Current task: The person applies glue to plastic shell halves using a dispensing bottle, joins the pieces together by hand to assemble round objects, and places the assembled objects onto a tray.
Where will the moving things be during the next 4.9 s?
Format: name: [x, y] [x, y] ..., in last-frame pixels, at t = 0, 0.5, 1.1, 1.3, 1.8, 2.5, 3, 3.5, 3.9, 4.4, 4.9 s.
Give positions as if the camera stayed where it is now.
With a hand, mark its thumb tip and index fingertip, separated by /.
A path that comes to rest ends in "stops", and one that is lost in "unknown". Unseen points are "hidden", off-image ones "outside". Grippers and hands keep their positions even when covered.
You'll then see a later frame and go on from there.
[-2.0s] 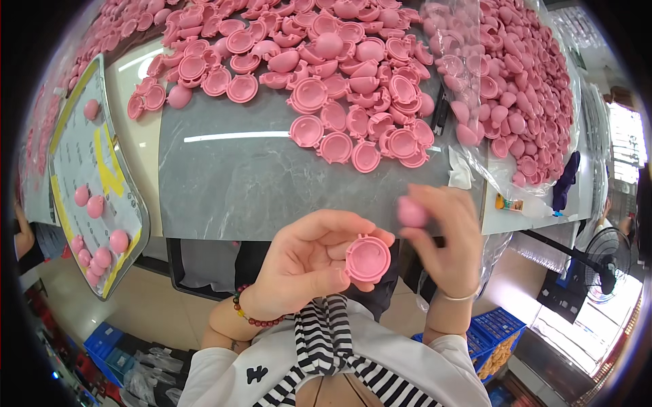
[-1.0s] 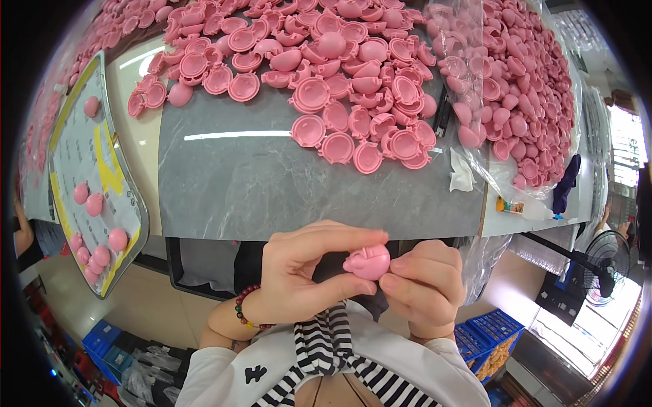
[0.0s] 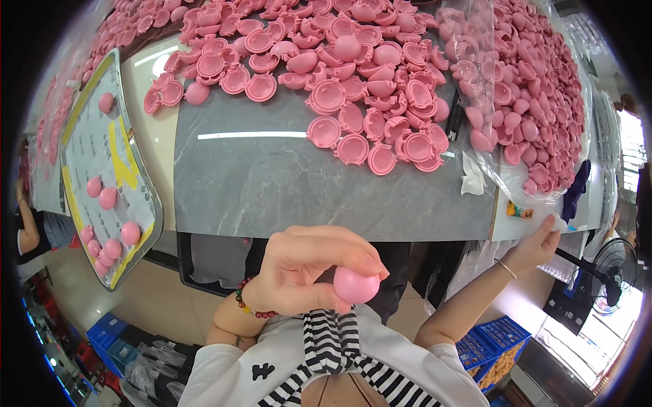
glue bottle with blue nozzle: [553, 223] [541, 241] [513, 270] [471, 276] [496, 307] [465, 331] [463, 325] [510, 302] [549, 214] stops
pink rimmed shell half: [357, 284] [121, 178] [138, 206] stops
pink domed shell half: [357, 284] [121, 178] [138, 206] stops
pink rimmed shell half: [324, 131] [324, 131] [362, 241] [394, 264] [392, 269] [386, 269] [382, 273] [389, 264] [383, 280] [384, 288] [382, 286]
left hand: [348, 318]/[369, 265] [130, 179]/[118, 159] [346, 258]/[352, 241] [391, 284]/[388, 254] [369, 302]/[387, 243] [365, 299]/[376, 243] [365, 303]/[376, 248] [377, 283]/[384, 248] [349, 291]/[391, 253] [348, 292]/[399, 260] [358, 301]/[391, 246]
right hand: [550, 216]/[552, 213] [546, 248]/[547, 230] [499, 306]/[478, 255] [461, 316]/[434, 263] [458, 362]/[485, 284] [442, 388]/[451, 302] [443, 383]/[449, 291] [487, 368]/[511, 298] [546, 215]/[559, 219] [559, 239]/[570, 254] [518, 157]/[526, 146]

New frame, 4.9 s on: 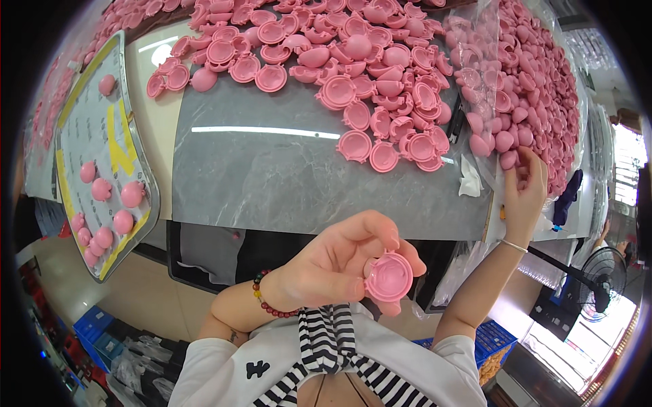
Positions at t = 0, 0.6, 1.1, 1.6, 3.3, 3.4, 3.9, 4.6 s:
glue bottle with blue nozzle: [544, 220] [544, 220] [544, 220] [544, 220] [549, 235] [541, 239] [507, 236] [456, 260]
pink rimmed shell half: [388, 277] [380, 261] [386, 251] [395, 265] [357, 281] [341, 287] [97, 161] [97, 161]
pink domed shell half: [510, 159] [461, 207] [429, 211] [403, 260] [357, 281] [341, 287] [97, 161] [97, 161]
pink rimmed shell half: [203, 78] [203, 78] [203, 78] [203, 78] [203, 78] [203, 78] [203, 78] [347, 239]
left hand: [363, 293]/[393, 240] [375, 306]/[375, 231] [370, 276]/[371, 213] [383, 280]/[393, 240] [357, 308]/[372, 263] [342, 310]/[346, 265] [221, 122]/[220, 81] [341, 238]/[354, 218]
right hand: [512, 162]/[520, 151] [477, 203]/[470, 193] [424, 219]/[438, 198] [392, 266]/[409, 249] [549, 221]/[551, 219] [544, 237]/[546, 218] [507, 251]/[499, 213] [457, 278]/[423, 240]

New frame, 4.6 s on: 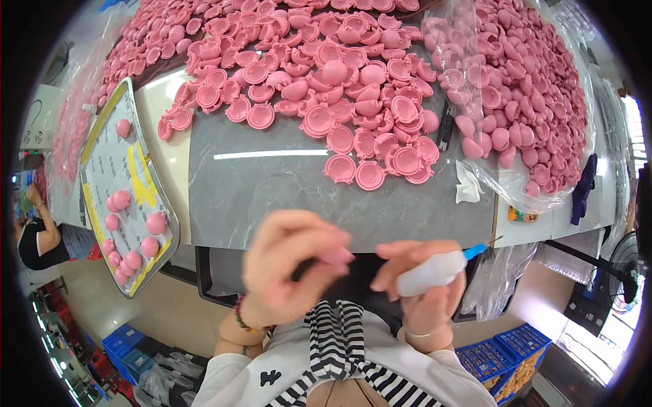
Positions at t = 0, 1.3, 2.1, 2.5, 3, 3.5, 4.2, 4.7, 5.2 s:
glue bottle with blue nozzle: [433, 274] [440, 329] [435, 321] [560, 221] [554, 217] [554, 217] [554, 217] [554, 217] [560, 217]
pink rimmed shell half: [337, 256] [369, 271] [363, 266] [349, 286] [370, 272] [358, 263] [383, 276] [377, 275] [328, 279]
pink domed shell half: [506, 157] [506, 157] [506, 157] [506, 157] [506, 157] [516, 167] [393, 271] [379, 276] [332, 279]
left hand: [334, 255]/[340, 237] [356, 301]/[362, 250] [363, 284]/[358, 250] [335, 303]/[350, 262] [364, 299]/[373, 254] [354, 291]/[350, 240] [379, 295]/[384, 250] [379, 303]/[388, 252] [289, 279]/[359, 267]
right hand: [445, 290]/[414, 253] [426, 388]/[433, 297] [421, 378]/[429, 285] [560, 223]/[572, 223] [563, 208]/[581, 216] [515, 170]/[524, 162] [390, 285]/[395, 269] [453, 274]/[456, 273] [556, 208]/[562, 207]

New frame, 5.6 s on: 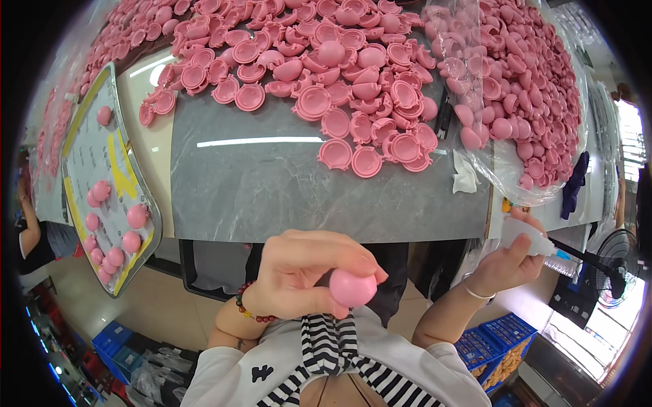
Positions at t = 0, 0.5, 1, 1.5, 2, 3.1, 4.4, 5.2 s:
glue bottle with blue nozzle: [526, 237] [517, 245] [489, 268] [453, 261] [458, 332] [448, 317] [549, 215] [549, 215]
pink rimmed shell half: [352, 287] [114, 185] stops
pink domed shell half: [352, 287] [114, 185] stops
pink rimmed shell half: [335, 154] [335, 154] [357, 214] [369, 260] [369, 264] [368, 264] [373, 260] [370, 254]
pink domed shell half: [501, 128] [501, 128] [501, 128] [501, 128] [501, 128] [501, 128] [501, 128] [411, 225]
left hand: [350, 327]/[363, 271] [131, 184]/[112, 167] [343, 238]/[349, 216] [356, 285]/[363, 224] [351, 296]/[357, 238] [360, 294]/[359, 244] [360, 287]/[358, 232] [355, 275]/[361, 219]
right hand: [531, 233]/[528, 216] [513, 242]/[520, 219] [490, 297]/[481, 248] [478, 276]/[454, 219] [433, 391]/[441, 298] [436, 375]/[435, 275] [511, 147]/[522, 126] [413, 242]/[422, 213]

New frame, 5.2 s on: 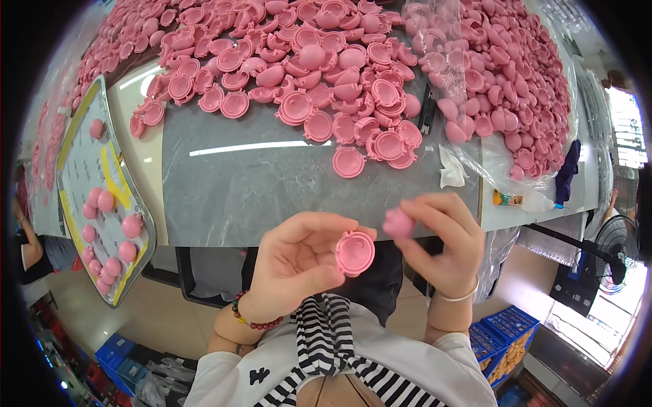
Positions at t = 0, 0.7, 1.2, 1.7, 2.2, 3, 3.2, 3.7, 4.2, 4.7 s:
glue bottle with blue nozzle: [538, 203] [538, 203] [538, 203] [538, 203] [544, 221] [517, 250] [520, 253] [489, 253] [472, 258] [430, 282]
pink rimmed shell half: [354, 252] [362, 258] [358, 256] [321, 255] [250, 286] [111, 217] stops
pink domed shell half: [398, 222] [368, 252] [361, 251] [321, 254] [250, 286] [111, 217] stops
pink rimmed shell half: [348, 162] [348, 162] [348, 162] [348, 162] [348, 162] [350, 178] hidden hidden hidden hidden
pink rimmed shell half: [153, 113] [153, 113] [153, 113] [153, 113] [153, 113] [153, 113] [153, 113] [172, 128] [194, 143] [360, 268]
left hand: [343, 274]/[347, 219] [367, 281]/[368, 232] [361, 275]/[362, 227] [256, 256]/[343, 243] [267, 310]/[264, 256] [338, 201]/[353, 184] [232, 149]/[251, 120] [181, 126]/[173, 93] [207, 148]/[202, 129] [361, 283]/[371, 249]
right hand: [403, 239]/[409, 209] [369, 257]/[379, 246] [369, 262]/[375, 258] [547, 216]/[562, 225] [546, 213]/[545, 206] [510, 247]/[506, 226] [511, 250]/[504, 228] [469, 248]/[477, 229] [447, 257]/[462, 229] [412, 310]/[395, 266]

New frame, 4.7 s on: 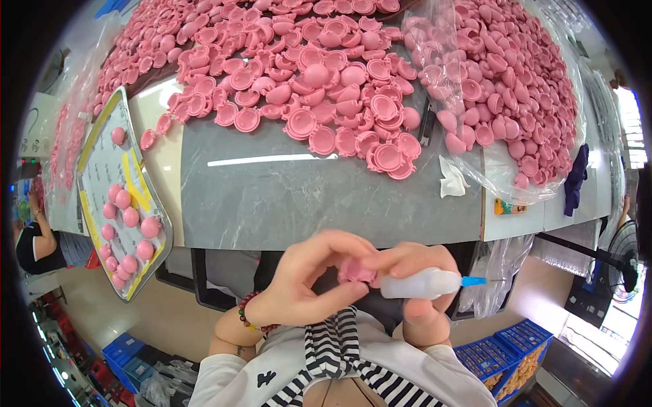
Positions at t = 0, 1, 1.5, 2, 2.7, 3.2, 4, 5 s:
glue bottle with blue nozzle: [421, 284] [426, 318] [422, 310] [420, 304] [552, 216] [540, 208] stops
pink rimmed shell half: [358, 271] [357, 265] [356, 269] [350, 269] [333, 270] [349, 265] [339, 253] [362, 264]
pink domed shell half: hidden [487, 136] [487, 136] [487, 136] [487, 136] [487, 136] [395, 207] [369, 258]
left hand: [361, 287]/[370, 254] [341, 289]/[350, 242] [341, 293]/[348, 245] [344, 295]/[346, 247] [313, 280]/[337, 243] [346, 291]/[342, 244] [332, 280]/[331, 228] [368, 288]/[365, 237]
right hand: [406, 312]/[391, 270] [422, 387]/[417, 290] [426, 377]/[416, 279] [426, 373]/[419, 271] [556, 220]/[570, 221] [545, 205]/[565, 207] [406, 221]/[406, 192] [366, 268]/[370, 255]

